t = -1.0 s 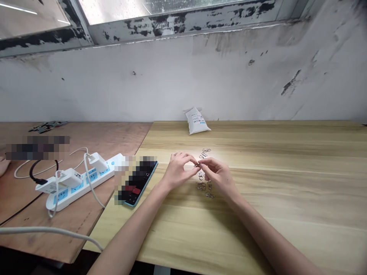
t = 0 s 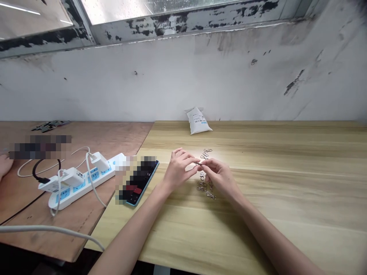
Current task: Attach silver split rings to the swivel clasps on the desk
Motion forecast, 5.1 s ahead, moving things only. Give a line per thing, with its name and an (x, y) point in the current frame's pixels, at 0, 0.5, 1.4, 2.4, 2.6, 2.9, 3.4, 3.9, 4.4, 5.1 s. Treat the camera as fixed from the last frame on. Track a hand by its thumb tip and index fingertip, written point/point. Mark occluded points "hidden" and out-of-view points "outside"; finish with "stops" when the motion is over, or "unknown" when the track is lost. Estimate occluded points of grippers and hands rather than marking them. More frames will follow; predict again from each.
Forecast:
silver swivel clasp: (199, 163) (199, 166) (200, 165) (200, 166) (200, 167) (199, 168) (198, 165) (198, 172) stops
left hand: (200, 166)/(201, 163) (201, 166)/(201, 165) (199, 166)/(201, 163) (200, 167)/(201, 168) (199, 167)/(200, 168) (198, 168)/(198, 170) (197, 167)/(196, 169) (199, 170)/(198, 173) (198, 168)/(198, 171) (196, 167)/(196, 168)
right hand: (200, 164)/(200, 166) (201, 169)/(199, 171) (199, 166)/(200, 169) (200, 169)/(199, 172) (200, 169)/(199, 173) (201, 170)/(199, 172) (205, 165)/(201, 167) (209, 167)/(204, 169) (204, 167)/(197, 168) (199, 170)/(199, 174)

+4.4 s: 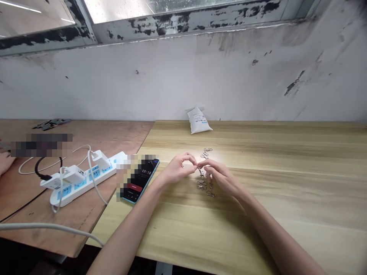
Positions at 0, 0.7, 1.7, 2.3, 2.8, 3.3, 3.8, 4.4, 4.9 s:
silver swivel clasp: (199, 167) (197, 169) (198, 168) (199, 167) (200, 165) (202, 171) (191, 178) stops
silver swivel clasp: hidden hidden hidden hidden hidden (204, 158) (204, 158) (201, 155) (196, 161)
silver split ring: hidden (195, 172) (196, 168) (197, 167) (197, 167) (185, 173) stops
left hand: (199, 167)/(199, 170) (197, 167)/(197, 168) (197, 167)/(197, 169) (196, 165)/(196, 167) (195, 167)/(196, 168) (183, 166)/(183, 168) (183, 165)/(182, 168) (186, 164)/(185, 167) (198, 164)/(198, 165)
right hand: (205, 167)/(198, 168) (199, 170)/(199, 174) (200, 168)/(200, 172) (200, 169)/(199, 173) (203, 167)/(200, 168) (203, 170)/(201, 171) (211, 161)/(210, 163) (205, 156)/(205, 160) (199, 161)/(201, 166)

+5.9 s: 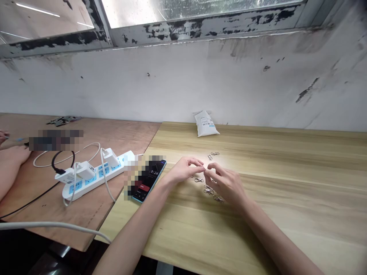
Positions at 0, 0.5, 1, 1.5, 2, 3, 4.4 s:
silver swivel clasp: (205, 170) (201, 170) (203, 168) (208, 165) (205, 169) (197, 177) hidden
left hand: (207, 169)/(206, 172) (205, 173)/(202, 177) (203, 166)/(202, 169) (200, 167)/(203, 170) (202, 169)/(202, 171) (189, 170)/(190, 172) (201, 186)/(201, 167)
right hand: (210, 173)/(207, 176) (209, 176)/(204, 176) (202, 172)/(202, 177) (216, 163)/(209, 168) (207, 169)/(205, 169) (202, 181)/(197, 179) (204, 174)/(196, 175)

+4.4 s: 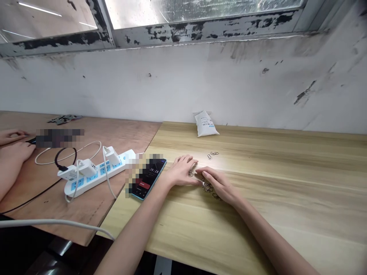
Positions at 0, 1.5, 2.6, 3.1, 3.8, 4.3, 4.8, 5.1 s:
silver swivel clasp: (209, 156) (213, 160) (207, 164) (207, 163) (207, 163) (207, 163) (203, 165) (204, 164)
left hand: (200, 185)/(200, 166) (197, 166)/(193, 169) (202, 166)/(199, 170) (202, 165)/(203, 166) (203, 165)/(203, 166) (202, 165)/(203, 167) (200, 163)/(200, 164) (200, 161)/(202, 163)
right hand: (203, 172)/(195, 173) (217, 162)/(215, 165) (211, 163)/(212, 164) (211, 163)/(212, 164) (211, 161)/(212, 163) (209, 163)/(212, 163) (205, 171)/(206, 172) (210, 168)/(206, 172)

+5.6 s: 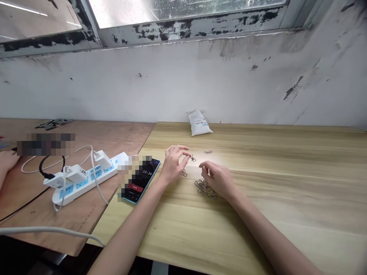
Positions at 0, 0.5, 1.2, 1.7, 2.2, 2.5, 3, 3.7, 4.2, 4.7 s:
silver swivel clasp: (193, 158) (199, 162) (200, 161) (205, 160) (211, 168) hidden hidden hidden hidden hidden
silver swivel clasp: (208, 152) (208, 152) (208, 152) (208, 152) (208, 152) (206, 151) (200, 160) (200, 164) (200, 164) (197, 165)
left hand: (189, 157)/(191, 158) (193, 162)/(195, 163) (198, 162)/(199, 163) (200, 172)/(198, 175) (183, 169)/(186, 169) (188, 167)/(189, 167) (194, 169)/(190, 172) (199, 172)/(190, 172) (194, 164)/(188, 171) (195, 166)/(195, 165)
right hand: (205, 169)/(200, 168) (205, 164)/(204, 167) (205, 162)/(204, 165) (211, 161)/(208, 163) (211, 164)/(210, 163) (209, 153)/(208, 154) (202, 161)/(202, 166) (201, 163)/(201, 168) (201, 163)/(201, 168) (199, 166)/(198, 170)

